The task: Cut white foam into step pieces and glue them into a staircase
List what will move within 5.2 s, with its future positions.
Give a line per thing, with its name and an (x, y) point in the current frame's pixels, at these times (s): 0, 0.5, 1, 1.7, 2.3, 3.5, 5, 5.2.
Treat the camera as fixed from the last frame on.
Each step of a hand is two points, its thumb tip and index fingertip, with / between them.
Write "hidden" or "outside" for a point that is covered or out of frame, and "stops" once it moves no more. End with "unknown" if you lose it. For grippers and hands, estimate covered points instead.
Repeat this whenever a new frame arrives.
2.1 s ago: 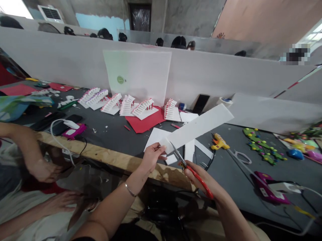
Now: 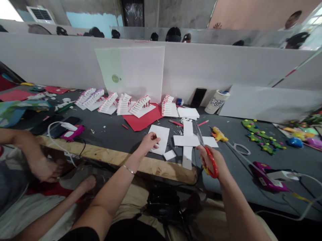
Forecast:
red-handled scissors: (205, 149) (199, 145) (198, 145) (198, 144) (207, 144) (206, 150) hidden (206, 146)
long white foam strip: (195, 141) (195, 141) (195, 141) (195, 141) (198, 140) (223, 128) (196, 117) (201, 122)
small white foam step piece: (155, 139) (155, 136) (154, 134) (153, 131) (179, 139) (183, 139) (172, 136) (174, 138)
left hand: (162, 139)/(158, 138) (153, 135)/(155, 131) (157, 142)/(157, 131) (155, 135)/(156, 124) (177, 145)/(183, 137) (184, 144)/(182, 134) (173, 137)/(170, 139) (177, 139)/(175, 139)
right hand: (196, 145)/(197, 151) (190, 142)/(196, 151) (189, 142)/(193, 149) (191, 141)/(193, 147) (197, 139)/(199, 145) (188, 145)/(195, 139) unknown

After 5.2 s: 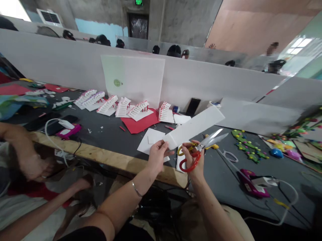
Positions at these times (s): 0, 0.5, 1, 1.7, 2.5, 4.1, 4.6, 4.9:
red-handled scissors: (198, 150) (200, 152) (197, 151) (197, 153) (181, 162) (183, 147) stops
long white foam strip: (194, 127) (201, 134) (200, 133) (202, 135) (181, 120) (195, 121) stops
small white foam step piece: (169, 141) (178, 143) (176, 143) (176, 143) (157, 135) (170, 130) stops
left hand: (171, 142)/(170, 142) (180, 152)/(171, 133) (177, 153)/(173, 136) (178, 154)/(171, 134) (160, 136)/(159, 136) (174, 131)/(173, 132) stops
right hand: (184, 148)/(191, 142) (183, 148)/(187, 144) (185, 148)/(188, 145) (182, 148)/(188, 144) (174, 165)/(172, 155) (176, 148)/(176, 150) stops

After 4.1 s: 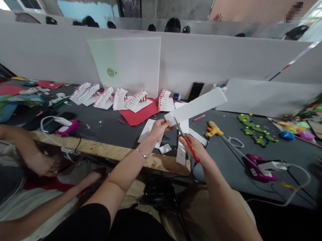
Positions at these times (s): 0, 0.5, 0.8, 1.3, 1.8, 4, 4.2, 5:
red-handled scissors: (184, 137) (183, 137) (185, 137) (183, 140) (182, 142) (191, 138) stops
long white foam strip: (196, 107) (193, 109) (195, 109) (195, 112) (194, 111) (189, 127) stops
small white foam step piece: (170, 120) (169, 120) (169, 120) (169, 122) (168, 123) hidden hidden (151, 127)
left hand: (174, 121)/(173, 121) (172, 121)/(171, 121) (172, 121)/(172, 121) (173, 123)/(171, 125) (171, 124)/(170, 125) (152, 135)/(152, 124) (151, 133)/(153, 124) (151, 123)/(152, 121)
right hand: (177, 138)/(177, 140) (179, 137)/(176, 140) (179, 138)/(176, 140) (176, 141)/(177, 144) (174, 141)/(179, 146) (183, 135)/(183, 141) stops

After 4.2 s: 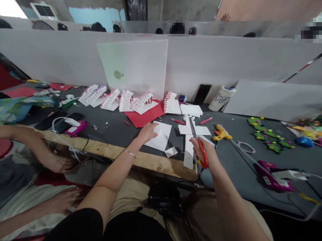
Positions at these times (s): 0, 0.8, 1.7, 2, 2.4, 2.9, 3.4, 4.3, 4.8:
red-handled scissors: (198, 141) (200, 140) (200, 139) (202, 139) (207, 136) (214, 135) (204, 137) (199, 143) (199, 144)
long white foam strip: (195, 130) (195, 130) (195, 130) (195, 130) (194, 127) (194, 119) (197, 124) (203, 123) (208, 121)
small white foam step piece: hidden (156, 129) (172, 124) (180, 128) (178, 129) (176, 126) (177, 133) (179, 133) (183, 134)
left hand: (156, 135)/(158, 126) (156, 124)/(158, 123) (172, 122)/(172, 121) (184, 125)/(181, 124) (180, 126)/(178, 125) (178, 123)/(176, 123) (177, 128)/(175, 129) (181, 133)/(177, 128) (185, 144)/(179, 125)
right hand: (189, 138)/(191, 146) (192, 137)/(192, 144) (191, 136)/(196, 145) (193, 136)/(196, 144) (196, 133)/(199, 136) (200, 131)/(206, 132) (192, 134)/(198, 134) (187, 137)/(195, 134) (187, 137)/(193, 131)

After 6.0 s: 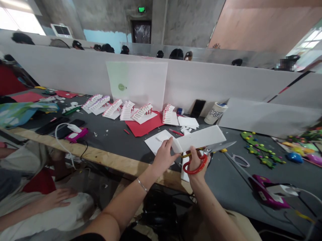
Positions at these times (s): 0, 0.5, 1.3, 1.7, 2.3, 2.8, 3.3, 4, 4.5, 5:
red-handled scissors: (204, 155) (194, 160) (193, 160) (194, 159) (194, 159) (193, 158) (192, 156) (185, 159) (190, 151) (184, 154)
long white foam strip: (199, 139) (201, 141) (198, 140) (197, 139) (198, 141) (197, 141) (193, 135) (187, 126) (203, 83) (188, 127)
small white foam step piece: (177, 146) (178, 144) (177, 145) (177, 144) (179, 146) (179, 146) (173, 142) (168, 134) (180, 97) (169, 135)
left hand: (178, 154)/(174, 137) (180, 151)/(176, 135) (177, 145)/(178, 144) (177, 146)/(178, 145) (179, 148)/(180, 146) (180, 148)/(180, 146) (175, 142)/(173, 143) (168, 136)/(166, 137) (179, 100)/(178, 101) (171, 136)/(168, 135)
right hand: (192, 147)/(198, 146) (184, 148)/(187, 145) (182, 148)/(184, 146) (183, 147)/(184, 147) (184, 147)/(186, 149) (184, 147)/(185, 145) (187, 145)/(185, 147) (180, 161)/(175, 158) (185, 150)/(179, 149) (178, 155)/(174, 154)

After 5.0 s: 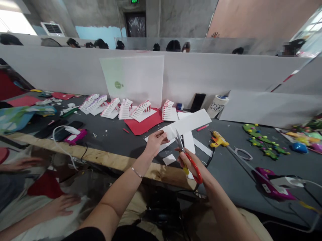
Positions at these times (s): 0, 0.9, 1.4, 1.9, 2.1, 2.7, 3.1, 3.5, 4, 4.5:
red-handled scissors: (184, 151) (183, 154) (188, 158) (194, 153) (202, 149) (189, 153) (188, 155) (188, 157) stops
long white foam strip: (187, 124) (189, 128) (175, 121) (191, 136) (199, 107) (191, 120) (195, 128) (193, 127) (193, 128) (194, 130)
small white foam step piece: (168, 133) (168, 137) (159, 130) (176, 142) (178, 114) (170, 130) (173, 136) (172, 137) stops
left hand: (170, 133)/(168, 132) (169, 137)/(168, 136) (158, 133)/(158, 130) (174, 148)/(175, 151) (177, 118)/(178, 118) (171, 132)/(170, 131) (174, 138)/(173, 135) (173, 138)/(172, 139) (173, 139)/(172, 139) (174, 141)/(174, 141)
right hand: (178, 153)/(175, 151) (176, 156)/(173, 154) (180, 161)/(179, 158) (183, 149)/(184, 141) (189, 147)/(191, 140) (183, 156)/(179, 156) unknown

